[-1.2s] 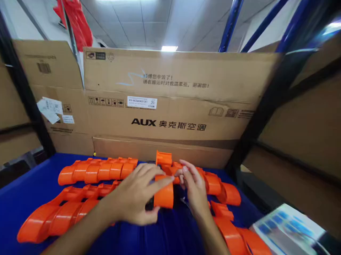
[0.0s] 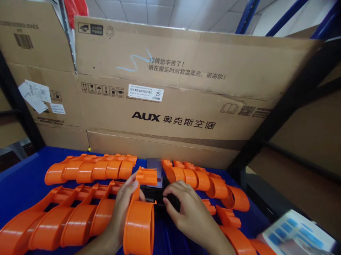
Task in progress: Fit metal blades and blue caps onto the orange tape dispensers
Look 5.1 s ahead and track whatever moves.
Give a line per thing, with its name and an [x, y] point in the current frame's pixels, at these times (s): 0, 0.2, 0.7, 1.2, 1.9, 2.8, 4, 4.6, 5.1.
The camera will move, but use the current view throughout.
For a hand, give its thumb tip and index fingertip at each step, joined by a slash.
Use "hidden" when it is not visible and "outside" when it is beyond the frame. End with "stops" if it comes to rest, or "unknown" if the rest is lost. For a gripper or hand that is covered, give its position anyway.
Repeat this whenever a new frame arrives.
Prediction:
orange tape dispenser: [141, 212] [141, 214] [148, 220] [150, 220] [150, 218] [151, 217] [151, 216] [154, 220] [151, 217]
serrated metal blade: hidden hidden hidden hidden [176, 178] [172, 185] [169, 186] [162, 186] [155, 179]
left hand: [138, 178]/[141, 189] [141, 181]/[145, 182] [149, 188]/[152, 182] [151, 189]/[153, 184] [151, 190]/[153, 181] [151, 186]/[149, 175] [151, 187]/[149, 175] [155, 194]/[150, 178] [150, 187]/[146, 172]
right hand: [167, 197]/[165, 197] [167, 201]/[163, 199] [163, 203]/[159, 207] [167, 201]/[162, 205] [180, 178]/[183, 179] [173, 184]/[171, 181] [177, 183]/[177, 188] [172, 186]/[172, 193] [168, 188]/[163, 182]

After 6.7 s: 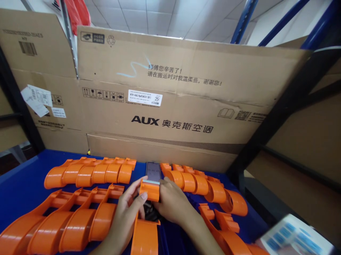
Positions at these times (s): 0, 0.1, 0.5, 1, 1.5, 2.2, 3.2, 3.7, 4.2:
orange tape dispenser: [146, 220] [146, 219] [149, 220] [151, 224] [148, 225] stops
black roller: hidden hidden [169, 176] [157, 190] [152, 190] [153, 194] [151, 192] stops
small blue cap: hidden hidden hidden hidden hidden hidden [169, 189] [161, 198] [160, 198]
left hand: [147, 188]/[145, 174] [147, 189]/[145, 175] [149, 190]/[146, 177] [154, 197]/[151, 180] [152, 197]/[150, 180] [153, 198]/[153, 188] [154, 196]/[153, 186] [153, 195]/[152, 185] [153, 196]/[152, 183]
right hand: [155, 195]/[153, 193] [158, 193]/[156, 192] [176, 179]/[176, 173] [166, 192]/[162, 188] [178, 180]/[173, 176] [186, 196]/[190, 201] [171, 190]/[173, 195] [164, 200]/[170, 208] [163, 202]/[167, 209]

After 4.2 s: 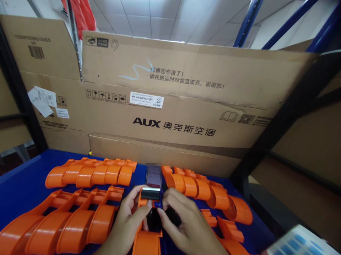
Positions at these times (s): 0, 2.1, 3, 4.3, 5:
orange tape dispenser: [147, 231] [152, 236] [164, 234] [162, 219] [158, 192]
small blue cap: [159, 202] [143, 207] [141, 214] [146, 228] hidden
blue plastic cover: hidden [176, 226] [181, 206] [172, 207] [163, 209]
left hand: [152, 199]/[152, 186] [142, 196]/[155, 193] [139, 206]/[147, 187] [147, 228]/[143, 188] [149, 208]/[140, 189]
right hand: [162, 206]/[166, 214] [189, 208]/[187, 212] [183, 190]/[176, 182] [167, 219]/[166, 187] [162, 215]/[162, 191]

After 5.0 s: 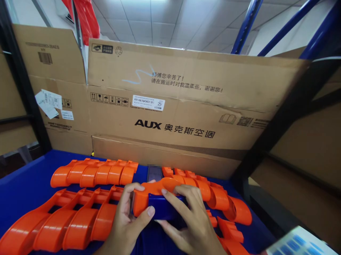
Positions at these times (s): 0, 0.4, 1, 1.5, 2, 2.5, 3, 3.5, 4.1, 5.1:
orange tape dispenser: [160, 191] [152, 190] [175, 201] [168, 188] [148, 176] [148, 182] [143, 174] stops
orange tape dispenser: [128, 174] [128, 174] [128, 174] hidden hidden hidden [127, 175] [143, 171] [176, 228] [149, 221]
small blue cap: hidden hidden [188, 184] [159, 159] hidden hidden hidden hidden hidden hidden
blue plastic cover: [164, 208] [163, 207] [187, 198] [159, 175] hidden hidden hidden hidden hidden hidden
left hand: [151, 206]/[142, 189] [150, 203]/[141, 188] [164, 237]/[160, 193] [143, 191]/[153, 161] [142, 183]/[150, 165] [140, 192]/[153, 166] [124, 185]/[136, 167] [140, 189]/[157, 161] [175, 205]/[175, 181] [150, 196]/[149, 177]
right hand: [163, 214]/[163, 190] [161, 213]/[161, 191] [187, 197]/[185, 178] [211, 188]/[183, 184] [221, 190]/[190, 188] [226, 190]/[194, 188] [224, 190]/[194, 187] [196, 183]/[186, 176] [187, 180]/[178, 181] [193, 201]/[194, 208]

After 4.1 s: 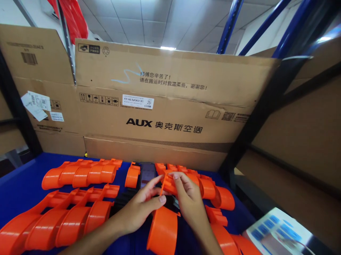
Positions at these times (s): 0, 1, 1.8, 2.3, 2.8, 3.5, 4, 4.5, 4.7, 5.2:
orange tape dispenser: [164, 216] [140, 212] [142, 209] [141, 210] [146, 210] [142, 207] [142, 208] [147, 212] [148, 213] [144, 213]
serrated metal blade: hidden hidden [165, 176] [163, 176] [158, 174] [146, 168] [147, 170] [148, 174] stops
black roller: hidden hidden hidden hidden hidden hidden hidden [160, 178] [156, 178] [150, 179]
left hand: [163, 195]/[164, 174] [141, 189]/[140, 173] [142, 187]/[140, 171] [142, 187]/[142, 172] [143, 191]/[141, 173] [140, 185]/[137, 169] [140, 186]/[138, 171] [146, 192]/[143, 173] [148, 194]/[146, 175] [144, 192]/[141, 172]
right hand: [174, 172]/[167, 174] [182, 192]/[183, 198] [170, 176]/[170, 171] [167, 176]/[169, 173] [165, 179]/[164, 175] [168, 188]/[168, 187] [169, 196]/[169, 194] [165, 182]/[166, 174] [162, 183]/[162, 174] [158, 185]/[157, 171]

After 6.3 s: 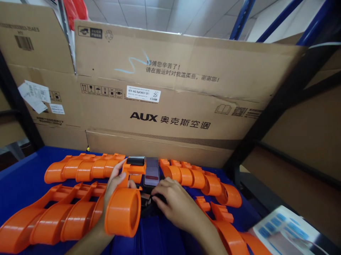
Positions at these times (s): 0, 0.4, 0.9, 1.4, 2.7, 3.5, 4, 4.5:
orange tape dispenser: [125, 201] [130, 208] [134, 214] [145, 215] [148, 215] [148, 223] [138, 212] hidden
serrated metal blade: [136, 158] [143, 162] [149, 169] [152, 172] [150, 175] hidden hidden hidden
black roller: [135, 162] [142, 167] [148, 173] [151, 177] [150, 180] hidden hidden hidden
small blue cap: hidden hidden hidden [183, 183] [159, 188] [155, 195] [129, 179] hidden
left hand: [128, 170]/[125, 161] [133, 174]/[134, 163] [138, 179]/[138, 164] [149, 186]/[145, 169] [150, 184]/[146, 173] [159, 198]/[160, 180] [130, 176]/[152, 176] unknown
right hand: [156, 195]/[153, 198] [196, 183]/[194, 186] [192, 198]/[194, 196] [183, 179]/[186, 181] [160, 193]/[164, 197] [160, 189]/[163, 188] [158, 201]/[165, 206] [170, 196]/[175, 202]

